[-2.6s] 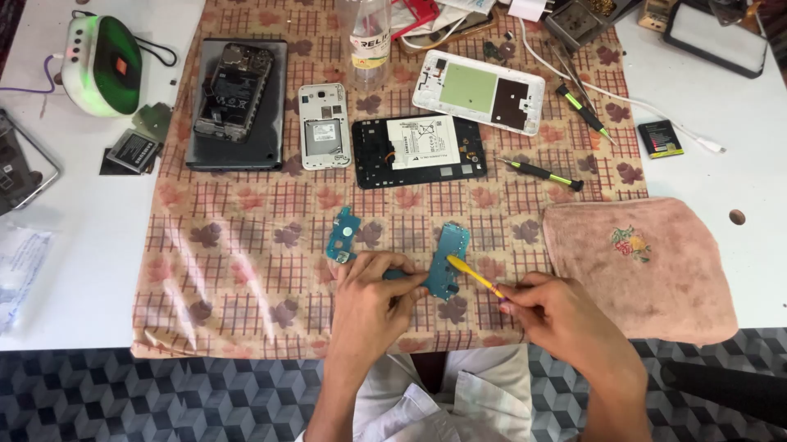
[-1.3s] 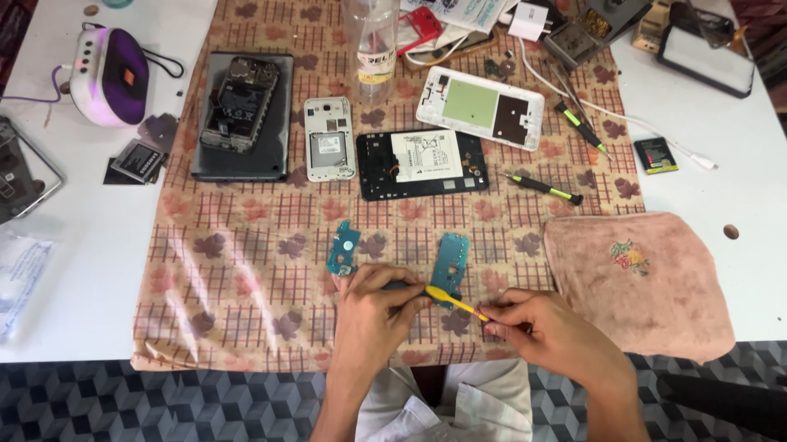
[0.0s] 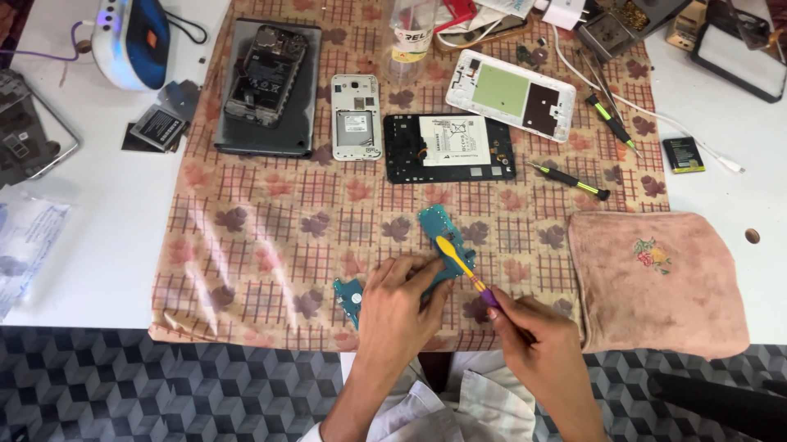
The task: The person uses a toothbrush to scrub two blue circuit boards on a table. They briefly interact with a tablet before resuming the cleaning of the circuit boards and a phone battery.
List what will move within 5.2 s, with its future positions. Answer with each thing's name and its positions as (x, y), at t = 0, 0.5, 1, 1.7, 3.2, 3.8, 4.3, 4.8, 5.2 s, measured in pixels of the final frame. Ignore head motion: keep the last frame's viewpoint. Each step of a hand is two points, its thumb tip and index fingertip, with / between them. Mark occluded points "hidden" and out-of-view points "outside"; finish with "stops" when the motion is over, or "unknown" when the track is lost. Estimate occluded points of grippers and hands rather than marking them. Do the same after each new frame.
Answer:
yellow and purple toothbrush: (475, 280) (463, 277) (463, 277) (466, 273) (487, 296) (480, 294) (486, 302) (488, 298) (483, 311)
right hand: (495, 315)/(495, 289) (482, 318)/(478, 292) (489, 318)/(479, 291) (490, 313)/(484, 288) (513, 336)/(505, 304) (505, 337)/(498, 300) (508, 338)/(503, 311) (508, 342)/(502, 317) (501, 353)/(498, 314)

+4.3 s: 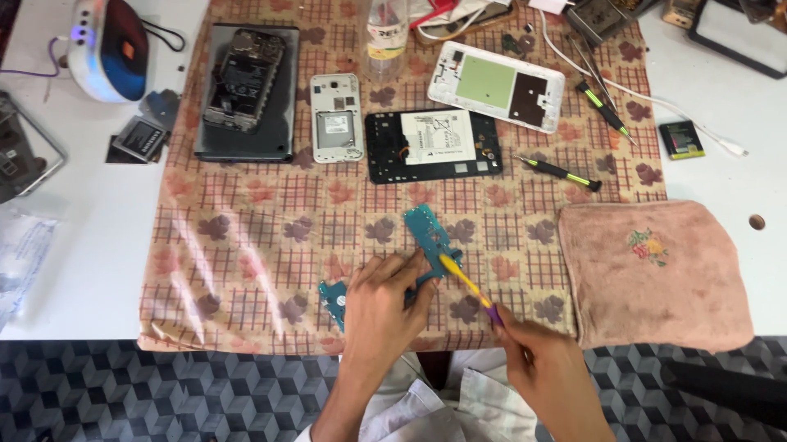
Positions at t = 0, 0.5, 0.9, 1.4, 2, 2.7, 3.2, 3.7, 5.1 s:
yellow and purple toothbrush: (480, 296) (482, 291) (478, 305) (456, 280) (493, 297) (461, 292) (443, 254) (449, 265) (470, 274)
left hand: (431, 283)/(422, 251) (432, 282)/(424, 251) (432, 282)/(422, 250) (432, 282)/(424, 255) (431, 284)/(423, 254) (432, 283)/(421, 250) (433, 286)/(409, 235) stops
right hand: (503, 332)/(498, 305) (503, 336)/(498, 311) (497, 347)/(492, 308) (479, 319)/(471, 293) (508, 350)/(503, 315) (482, 338)/(474, 299) (468, 299)/(460, 275) (471, 304)/(464, 274) (488, 308)/(482, 285)

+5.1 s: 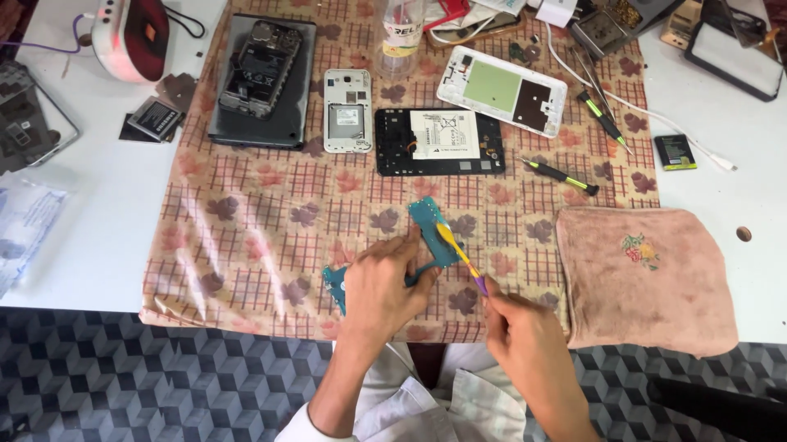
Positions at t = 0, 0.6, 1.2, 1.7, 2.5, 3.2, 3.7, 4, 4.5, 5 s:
yellow and purple toothbrush: (470, 266) (467, 249) (477, 271) (477, 262) (468, 239) (467, 243) (466, 237) (480, 232) (460, 245) (458, 245)
right hand: (486, 300)/(481, 278) (487, 298)/(485, 289) (494, 313)/(490, 285) (496, 301)/(491, 280) (483, 276)/(480, 264) (487, 283)/(482, 258) (484, 274)/(479, 250) (491, 261)/(490, 241) (479, 274)/(474, 270) (478, 273)/(471, 267)

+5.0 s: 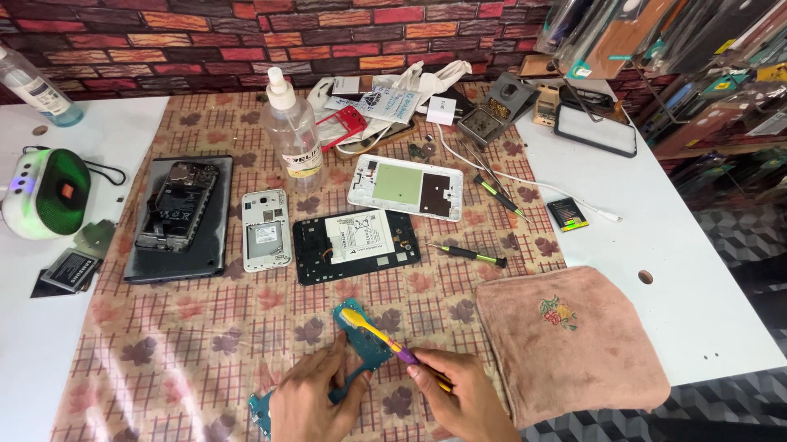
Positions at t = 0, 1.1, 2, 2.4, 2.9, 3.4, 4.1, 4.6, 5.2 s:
yellow and purple toothbrush: (390, 344) (393, 342) (393, 339) (393, 339) (395, 336) (403, 333) (410, 329) (423, 332) (428, 331)
blue U-shaped circuit board: (370, 349) (371, 345) (370, 342) (371, 343) (375, 339) (373, 339) (382, 352) (382, 350) (387, 357)
left hand: (363, 378)/(340, 328) (366, 375)/(343, 322) (362, 368)/(342, 322) (362, 368)/(340, 323) (367, 368)/(345, 321) (365, 370)/(347, 326) (370, 380)/(356, 336) (371, 376)/(359, 363) (397, 380)/(358, 344)
right hand: (411, 370)/(408, 364) (415, 363)/(412, 354) (416, 365)/(415, 350) (415, 365)/(415, 352) (417, 362)/(417, 355) (423, 359)/(415, 344) (435, 352)/(420, 346) (446, 358)/(427, 351) (451, 363)/(430, 354)

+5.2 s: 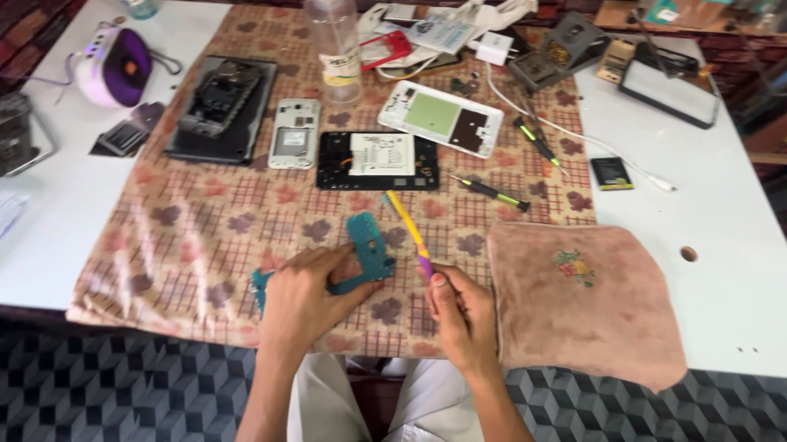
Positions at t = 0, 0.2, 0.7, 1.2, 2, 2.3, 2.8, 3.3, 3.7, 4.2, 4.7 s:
yellow and purple toothbrush: (419, 246) (422, 244) (437, 244) (452, 242) (429, 244) (417, 242) (390, 254) (383, 266) (390, 281) (402, 292) (378, 274)
blue U-shaped circuit board: (373, 262) (371, 259) (351, 247) (357, 247) (319, 263) (305, 255) (304, 251) (311, 256) (318, 258) stops
left hand: (378, 285)/(348, 244) (370, 284)/(346, 243) (349, 273)/(330, 250) (351, 277)/(340, 263) (328, 278)/(321, 238) (318, 283)/(294, 216) (314, 279)/(283, 209) (329, 284)/(280, 211) (328, 286)/(280, 206) (325, 287)/(286, 208) (329, 288)/(286, 208)
right hand: (435, 278)/(417, 270) (438, 278)/(421, 270) (447, 281)/(432, 271) (456, 276)/(439, 274) (435, 272)/(435, 265) (431, 269)/(432, 256) (413, 279)/(417, 265) (408, 284)/(408, 267) (423, 306)/(417, 290) (427, 319)/(415, 297) (407, 300)/(390, 287)

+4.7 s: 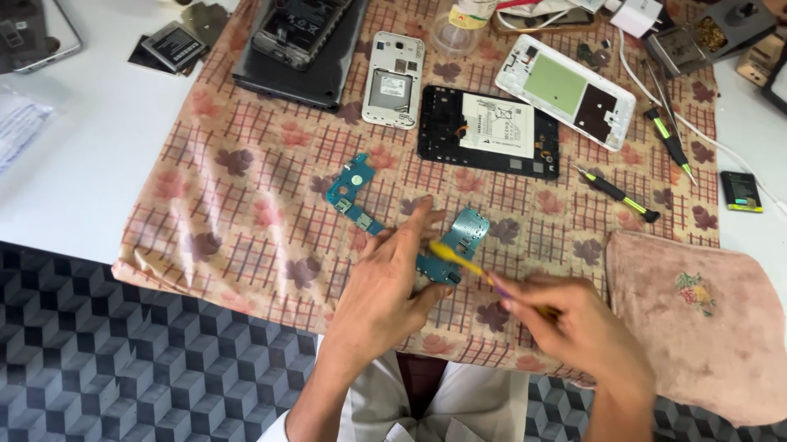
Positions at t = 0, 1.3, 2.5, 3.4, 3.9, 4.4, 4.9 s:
yellow and purple toothbrush: (483, 275) (473, 291) (527, 258) (525, 263) (523, 262) (465, 277) (460, 283)
left hand: (446, 291)/(421, 196) (398, 282)/(405, 188) (393, 276)/(400, 186) (391, 278)/(394, 186) (388, 282)/(389, 183) (389, 280)/(379, 179) (385, 285)/(374, 180)
right hand: (516, 311)/(496, 291) (508, 329)/(493, 312) (534, 301)/(538, 267) (530, 300)/(531, 270) (527, 299)/(528, 269) (487, 311)/(482, 282) (485, 318)/(477, 287)

